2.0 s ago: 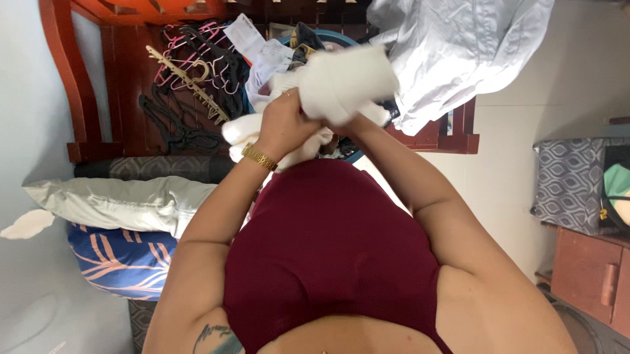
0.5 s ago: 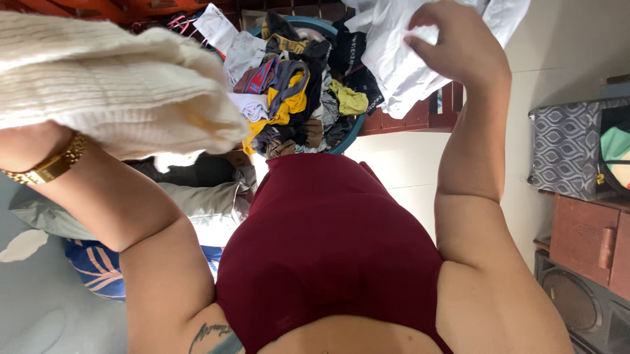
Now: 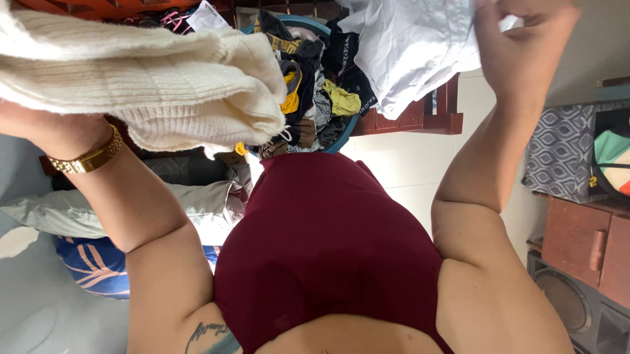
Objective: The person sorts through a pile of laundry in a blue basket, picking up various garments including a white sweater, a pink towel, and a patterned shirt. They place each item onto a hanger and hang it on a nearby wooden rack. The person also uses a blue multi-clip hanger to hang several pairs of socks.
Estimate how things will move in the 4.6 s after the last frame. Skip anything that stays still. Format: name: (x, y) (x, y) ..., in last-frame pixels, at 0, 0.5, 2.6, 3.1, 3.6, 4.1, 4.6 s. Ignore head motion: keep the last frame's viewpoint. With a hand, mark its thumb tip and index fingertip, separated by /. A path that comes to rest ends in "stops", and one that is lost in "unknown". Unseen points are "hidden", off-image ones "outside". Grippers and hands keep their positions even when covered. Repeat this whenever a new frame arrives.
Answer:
white knit sweater: (157, 84) (156, 85) (283, 57) (200, 130) (167, 212) (112, 295) (93, 256)
left hand: outside/(22, 21) (14, 58)/(25, 27) unknown
right hand: (468, 13)/(478, 13) (430, 55)/(443, 54) outside (238, 64)/(222, 15) (157, 187)/(134, 171) (132, 263)/(93, 242) (108, 210)/(93, 214)

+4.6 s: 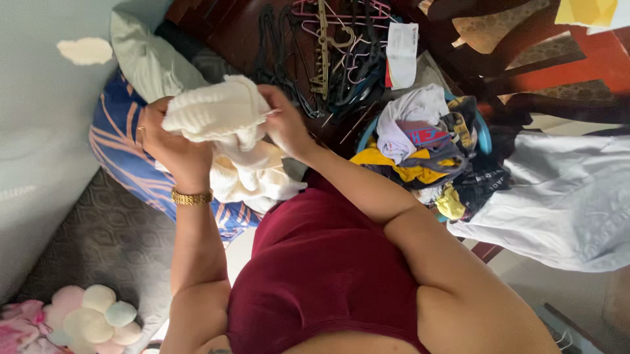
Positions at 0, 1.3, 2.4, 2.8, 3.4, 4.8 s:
white knit sweater: (231, 133) (279, 93) (276, 109) (280, 110) (282, 113) (256, 131)
black plastic hanger: hidden (358, 48) (340, 81) (361, 53) (394, 56) (369, 48)
lilac plastic hanger: (362, 47) (340, 56) (339, 78) (325, 73) (345, 73) (291, 59)
left hand: (202, 111)/(179, 103) (278, 76)/(269, 69) (272, 100)/(262, 90) (275, 101)/(264, 92) (274, 104)/(263, 98) (313, 84)/(319, 71)
right hand: (272, 106)/(256, 94) (354, 62)/(356, 48) (338, 111)/(331, 108) (352, 84)/(347, 81) (370, 72)/(370, 68) (345, 74)/(344, 67)

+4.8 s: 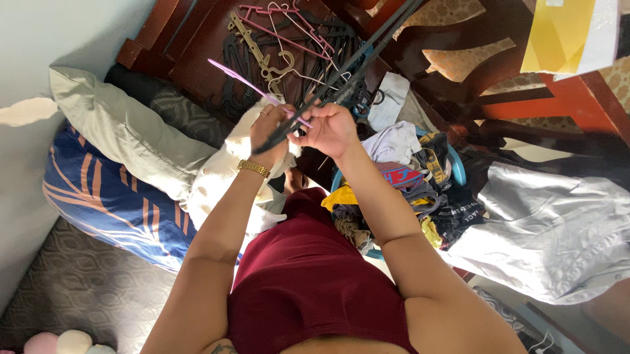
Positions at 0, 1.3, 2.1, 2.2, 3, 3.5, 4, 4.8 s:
white knit sweater: (231, 177) (240, 159) (415, 345) outside outside outside outside outside
black plastic hanger: (340, 84) (313, 150) (422, 322) outside outside outside outside outside
lilac plastic hanger: (261, 93) (301, 48) stops
left hand: (286, 121)/(290, 109) (229, 74)/(223, 72) (428, 353)/outside outside outside outside outside outside/(590, 343)
right hand: (317, 112)/(316, 105) (335, 201)/(322, 182) (407, 341)/(393, 319) outside outside outside outside outside

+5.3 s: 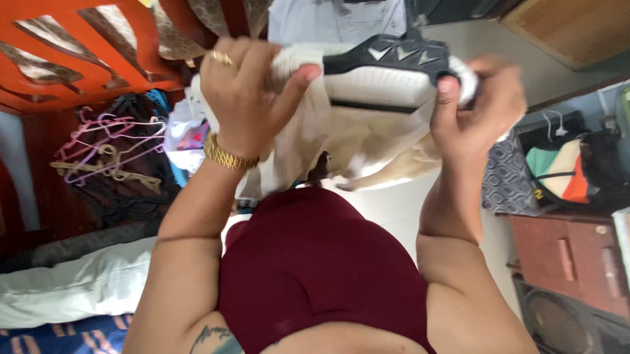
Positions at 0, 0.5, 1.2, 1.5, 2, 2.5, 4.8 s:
white knit sweater: (354, 123) (334, 35) (305, 44) (300, 77) stops
black plastic hanger: (389, 59) outside outside outside hidden hidden hidden
pale lavender garment: (184, 133) (184, 133) (184, 133) (184, 133) (184, 133) (155, 148) (100, 204)
dark gray and gold patterned garment: (218, 84) (218, 84) (218, 84) (218, 84) (211, 134) (231, 165) hidden
left hand: (320, 68)/(279, 54) outside (248, 120)/(226, 99) (215, 183)/(206, 171) (210, 212)/(204, 201) (193, 174)/(188, 162) (235, 148)/(199, 97)
right hand: (439, 70)/(468, 69) outside (312, 20)/outside (243, 122)/(234, 114) (235, 160)/(229, 151) (251, 191)/(257, 171) (265, 64)/(274, 42)

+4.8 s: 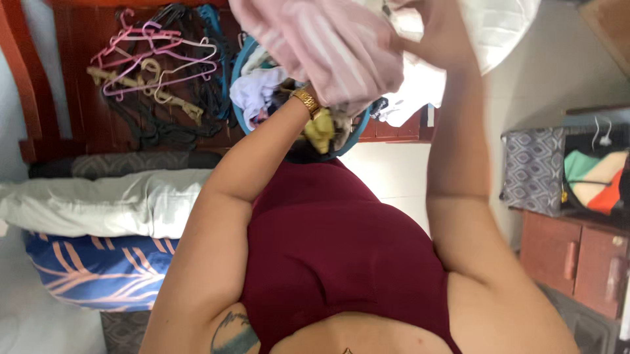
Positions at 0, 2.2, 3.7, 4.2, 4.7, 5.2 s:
pink striped towel: (330, 47) (293, 85) (334, 96) (328, 94) (309, 106) (315, 105)
right hand: outside (327, 21)/(325, 21) (352, 89)/(352, 62) (366, 73)/(364, 63) (325, 109)/(333, 97) (331, 111)/(333, 99)

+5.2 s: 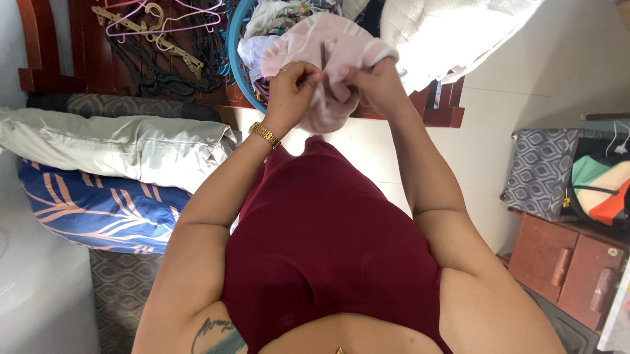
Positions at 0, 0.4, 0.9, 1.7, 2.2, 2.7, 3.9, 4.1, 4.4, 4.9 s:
pink striped towel: (330, 64) (347, 58) (360, 53) (332, 58) (356, 50) (433, 65) (495, 122) (445, 109) (417, 102) (318, 92)
left hand: (316, 76)/(315, 72) (320, 101)/(313, 84) (297, 89)/(294, 83) (306, 63)/(312, 59) (236, 54)/(243, 64) (45, 45)/(45, 42) (327, 52)/(317, 48) (346, 68)/(343, 11) (336, 113)/(340, 80) (314, 71)/(326, 42)
right hand: (346, 69)/(349, 58) (432, 19)/outside outside (338, 92)/(360, 50) (416, 32)/(416, 22) (572, 41)/(587, 34) (530, 83)/(534, 68) (500, 73)/(501, 54) (471, 44)/(464, 21) (320, 114)/(297, 103)

